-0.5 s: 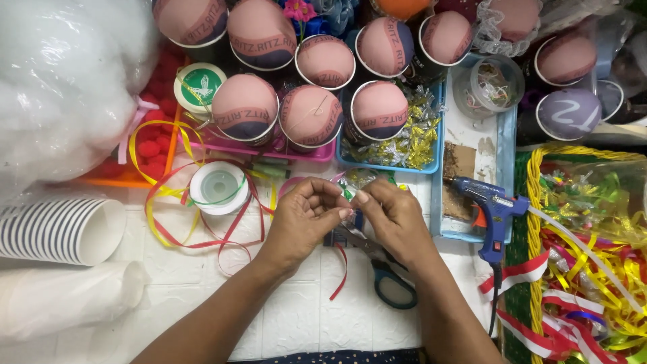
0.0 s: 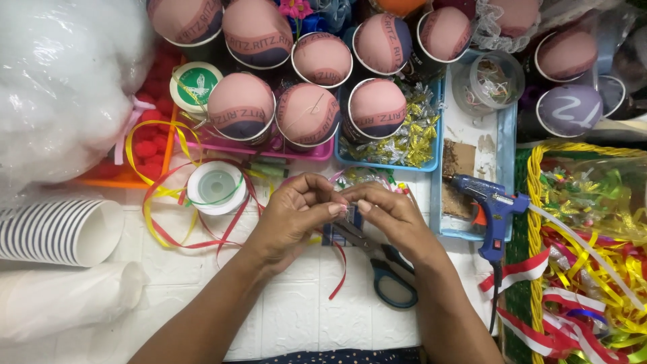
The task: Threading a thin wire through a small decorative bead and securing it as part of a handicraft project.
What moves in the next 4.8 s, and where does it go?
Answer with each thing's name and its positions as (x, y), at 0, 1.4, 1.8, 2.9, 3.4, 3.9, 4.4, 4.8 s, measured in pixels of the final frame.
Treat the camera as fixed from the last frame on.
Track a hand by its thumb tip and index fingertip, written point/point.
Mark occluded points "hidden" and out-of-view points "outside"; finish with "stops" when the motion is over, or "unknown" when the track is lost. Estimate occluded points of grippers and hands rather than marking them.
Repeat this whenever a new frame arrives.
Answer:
small decorative bead: (347, 207) (345, 218) (349, 220) (350, 221) (348, 218) (341, 205) stops
thin pale wire: (352, 204) (353, 210) (356, 208) (361, 203) (367, 214) (348, 209) stops
left hand: (341, 207)/(332, 187) (342, 214)/(335, 200) (346, 221)/(351, 201) (349, 222)/(359, 201) (344, 215)/(345, 196) (335, 204)/(328, 189) stops
right hand: (359, 200)/(339, 203) (370, 193)/(364, 205) (370, 193)/(369, 203) (373, 197)/(363, 199) (398, 188)/(399, 184) (357, 215)/(353, 215) (360, 205)/(352, 217) (357, 206)/(352, 218)

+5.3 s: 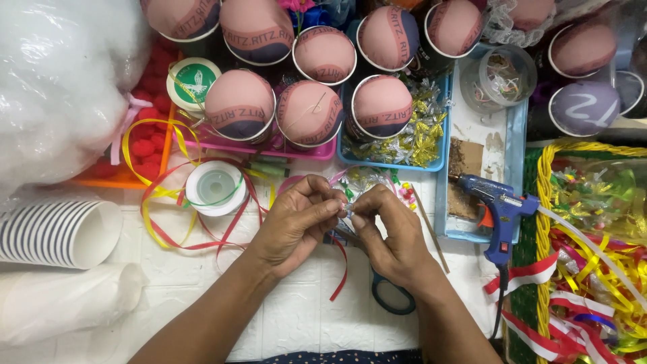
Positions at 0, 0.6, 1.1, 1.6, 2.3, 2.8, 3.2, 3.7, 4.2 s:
small decorative bead: (343, 205) (343, 204) (340, 203) (347, 209) (387, 173) (421, 76) (419, 62) (424, 60) (435, 61)
thin pale wire: (348, 207) (348, 206) (377, 193) (387, 197) (417, 139) (446, 55) (435, 53) (438, 48) (459, 27)
left hand: (336, 203)/(328, 188) (341, 202)/(329, 192) (336, 199)/(325, 192) (344, 205)/(334, 200) (382, 173)/(381, 147) (420, 70)/(416, 54) (417, 54)/(417, 38) (419, 52)/(422, 36) (434, 51)/(438, 37)
right hand: (358, 214)/(351, 207) (358, 209)/(342, 212) (441, 185)/(429, 192) (453, 181)/(439, 186) (459, 115)/(441, 113) (488, 21)/(486, 11) (450, 9)/(462, 16) (448, 7)/(452, 12) outside

